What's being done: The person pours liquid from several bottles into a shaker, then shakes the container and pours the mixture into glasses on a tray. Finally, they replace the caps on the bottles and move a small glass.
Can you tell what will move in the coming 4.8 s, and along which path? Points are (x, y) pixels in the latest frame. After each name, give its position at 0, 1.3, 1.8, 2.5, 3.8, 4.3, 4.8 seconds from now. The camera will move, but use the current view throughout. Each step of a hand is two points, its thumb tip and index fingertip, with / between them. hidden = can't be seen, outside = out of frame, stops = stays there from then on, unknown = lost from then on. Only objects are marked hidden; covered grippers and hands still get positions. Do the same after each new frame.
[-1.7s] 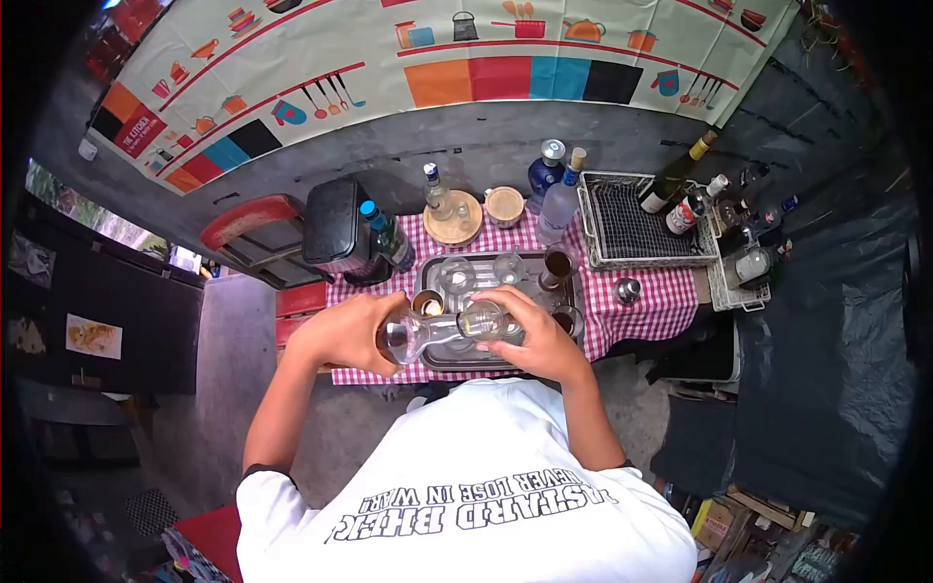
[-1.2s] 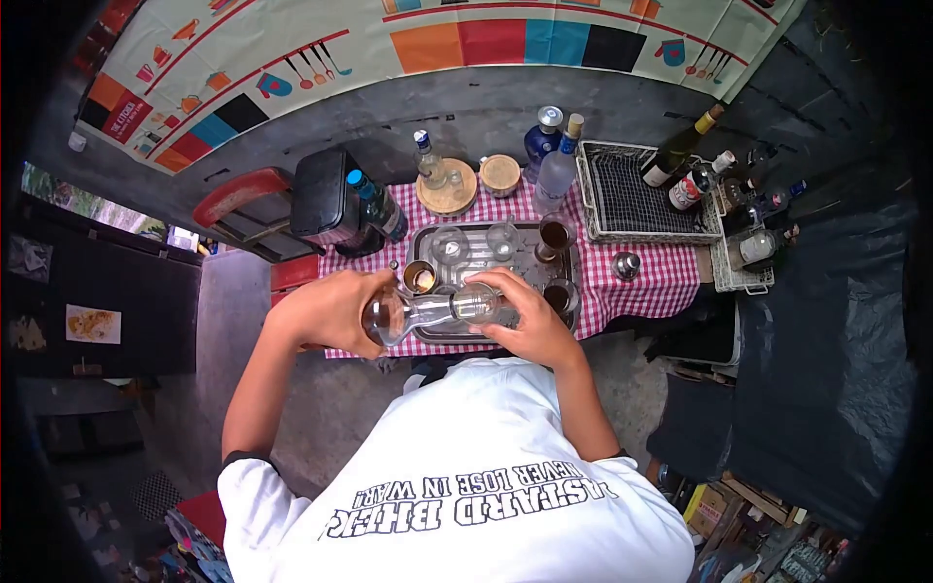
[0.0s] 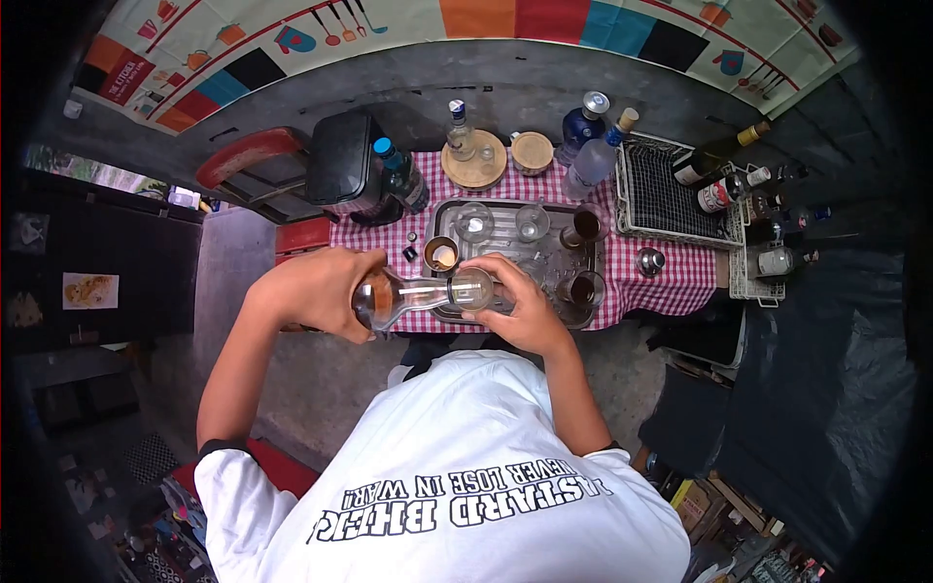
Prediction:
round clear bottle of amber liquor: (394, 297) (297, 265) (281, 268) (264, 274) (317, 244) (339, 247) (334, 252)
clear shot glass: (474, 290) (367, 270) (350, 274) (329, 277) (422, 269) (451, 255) (451, 251)
left hand: (365, 336)/(370, 282) (269, 293)/(280, 251) (253, 293)/(263, 253) (238, 294)/(248, 258) (330, 267)/(315, 226) (353, 258)/(333, 229) (349, 264)/(328, 234)
right hand: (470, 318)/(464, 267) (360, 293)/(359, 248) (341, 297)/(345, 251) (323, 301)/(323, 256) (406, 282)/(422, 249) (445, 268)/(453, 239) (445, 267)/(452, 236)

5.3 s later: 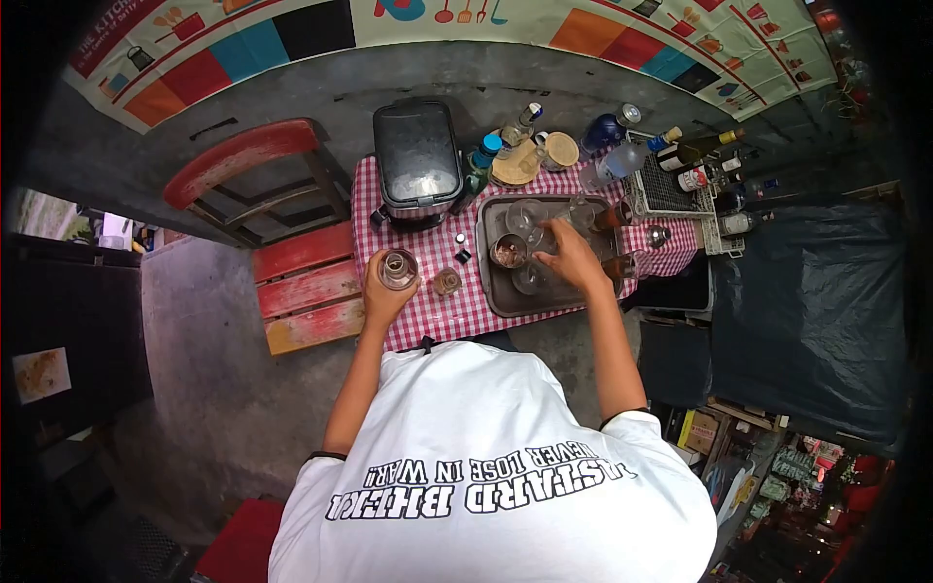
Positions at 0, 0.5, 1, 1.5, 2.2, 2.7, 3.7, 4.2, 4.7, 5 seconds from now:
round clear bottle of amber liquor: (398, 270) (387, 258) (531, 282) (594, 278) (626, 285) (632, 292) (611, 279) (441, 249) (407, 246) (415, 250)
clear shot glass: (542, 240) (559, 242) (586, 256) (622, 264) (636, 269) (636, 275) (637, 264) (566, 253) (542, 255) (539, 253)
left hand: (417, 280)/(388, 251) (407, 276)/(379, 247) (513, 332)/(494, 258) (561, 327)/(544, 267) (589, 326)/(572, 276) (595, 334)/(578, 282) (572, 323)/(565, 266) (460, 278)/(419, 232) (424, 262)/(397, 232) (430, 261)/(404, 229)
right hand: (538, 257)/(544, 225) (546, 259)/(557, 224) (582, 281)/(580, 232) (620, 285)/(621, 241) (634, 290)/(635, 250) (632, 299)/(634, 258) (632, 290)/(634, 245) (560, 271)/(561, 236) (536, 268)/(541, 243) (531, 266)/(540, 244)

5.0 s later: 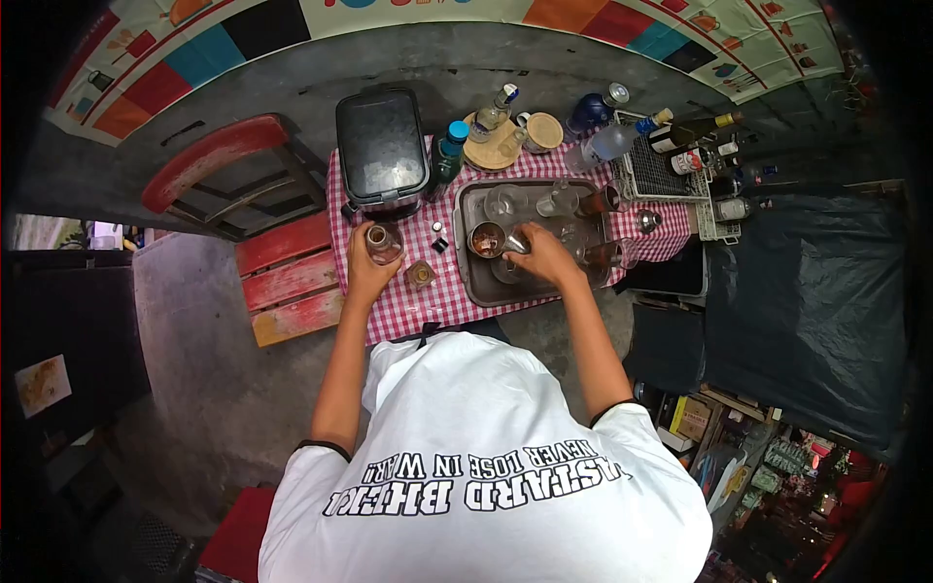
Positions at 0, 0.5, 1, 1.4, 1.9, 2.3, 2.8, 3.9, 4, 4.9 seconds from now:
clear shot glass: (516, 243) (509, 241) (507, 265) (528, 259) (590, 224) (629, 228) (648, 252) (619, 256) (615, 256) (554, 246)
small flat clear bottle: (421, 274) (421, 274) (421, 274) (426, 275) (505, 246) (584, 251) (611, 270) (586, 267) (577, 268) (463, 270)
left hand: (402, 254)/(373, 222) (381, 278)/(345, 243) (432, 297)/(402, 260) (438, 283)/(423, 261) (528, 262)/(496, 231) (581, 285)/(573, 232) (598, 306)/(601, 249) (563, 303)/(570, 251) (553, 304)/(559, 250) (470, 305)/(466, 240)
right hand: (508, 257)/(517, 233) (503, 253)/(512, 226) (502, 280)/(507, 249) (521, 275)/(524, 242) (583, 249)/(581, 204) (624, 254)/(623, 208) (641, 277)/(645, 232) (614, 285)/(615, 231) (607, 286)/(611, 232) (546, 273)/(547, 225)

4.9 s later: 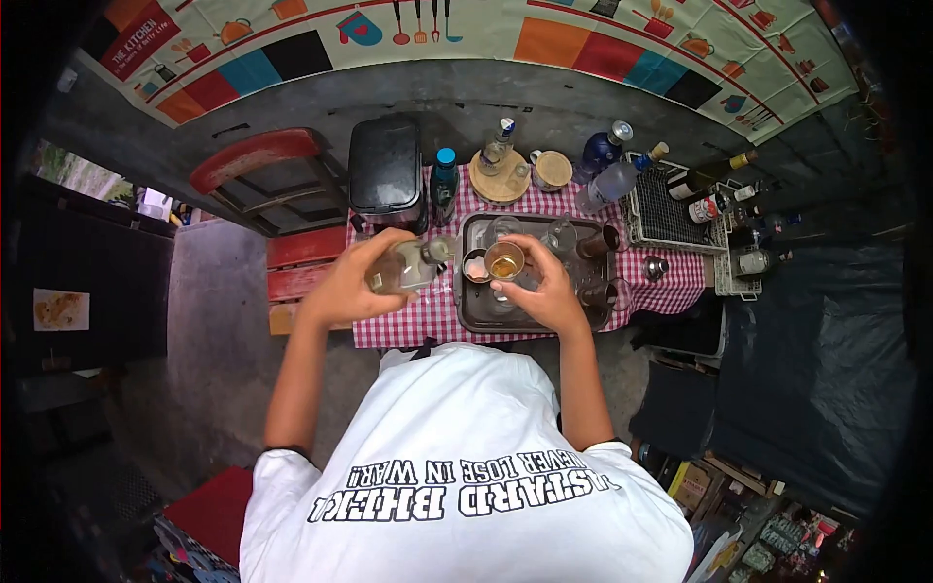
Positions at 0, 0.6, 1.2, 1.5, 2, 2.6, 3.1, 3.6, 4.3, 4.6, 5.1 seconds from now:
clear shot glass: (504, 262) (494, 266) (488, 259) (494, 253) (486, 264) (532, 274) (556, 277) (553, 274) (507, 256) (499, 268) (492, 260)
small flat clear bottle: (404, 267) (329, 284) (322, 292) (335, 296) (428, 287) (477, 279) (504, 277) (499, 271) (385, 273) (362, 291) (355, 295)
left hand: (407, 300)/(413, 243) (342, 294)/(335, 260) (332, 302)/(329, 269) (346, 306)/(343, 274) (432, 319)/(434, 269) (455, 311)/(466, 262) (477, 309)/(486, 262) (466, 303)/(481, 253) (406, 302)/(391, 251) (383, 307)/(363, 272) (370, 313)/(359, 274)
right hand: (493, 287)/(500, 242) (484, 277)/(493, 252) (484, 271)/(497, 251) (485, 266)/(494, 238) (485, 291)/(483, 245) (530, 301)/(528, 250) (555, 305)/(550, 256) (552, 303)/(547, 251) (501, 282)/(502, 238) (492, 283)/(494, 252) (484, 274)/(496, 255)

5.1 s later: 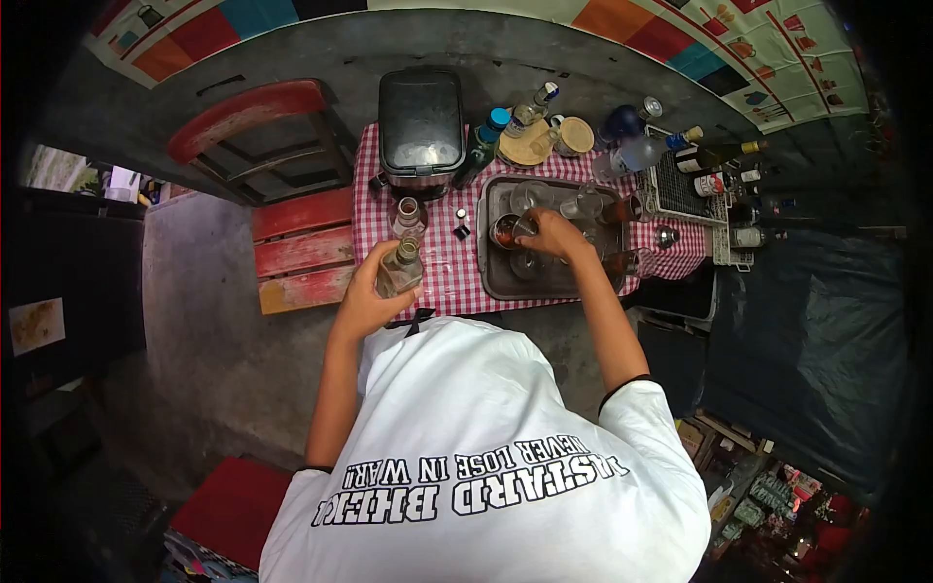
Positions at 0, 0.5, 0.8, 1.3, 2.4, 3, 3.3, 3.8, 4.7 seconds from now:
clear shot glass: (526, 227) (531, 221) (535, 223) (589, 258) (618, 258) (572, 256) (547, 255) (539, 239) (526, 224)
small flat clear bottle: (399, 271) (396, 270) (434, 269) (541, 251) (616, 248) (556, 245) (502, 251) (397, 276) (406, 265)
left hand: (419, 291)/(402, 247) (415, 292)/(402, 248) (443, 297)/(438, 243) (509, 274)/(538, 223) (594, 246)/(609, 221) (517, 257)/(544, 216) (461, 277)/(483, 223) (402, 296)/(402, 262) (410, 280)/(399, 255)
right hand: (520, 241)/(529, 222) (526, 233)/(534, 204) (527, 243)/(536, 205) (576, 284)/(582, 235) (606, 278)/(613, 238) (559, 282)/(568, 233) (536, 283)/(544, 233) (531, 253)/(539, 220) (520, 239)/(532, 212)

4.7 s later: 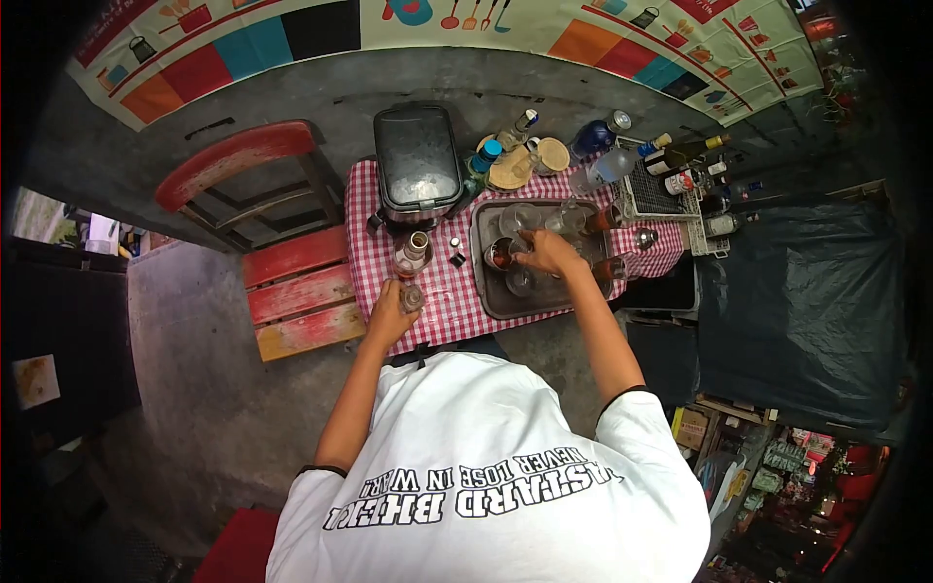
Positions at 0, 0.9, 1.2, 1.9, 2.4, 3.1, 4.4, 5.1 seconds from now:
clear shot glass: (520, 245) (446, 283) stops
steel cocktail shaker cup: (503, 254) (503, 254) (503, 254) (503, 254) (503, 254) (503, 254) (504, 255) (556, 245)
domed steel shaker lid: (646, 238) (646, 238) (646, 238) (646, 238) (646, 238) (647, 240) (600, 267) (602, 232)
left hand: (417, 311)/(404, 288) (417, 325)/(385, 288) (393, 334)/(363, 309) (418, 359)/(404, 359) (507, 349)/(493, 352) (543, 335)/(527, 335) (508, 277)/(492, 235) (564, 273)/(550, 220)
right hand: (517, 259)/(524, 233) (441, 296)/(448, 273) (444, 298)/(448, 272) (594, 284)/(590, 267) (662, 245)/(670, 229) (649, 242)/(652, 231) (605, 273)/(610, 256) (609, 238)/(610, 216)

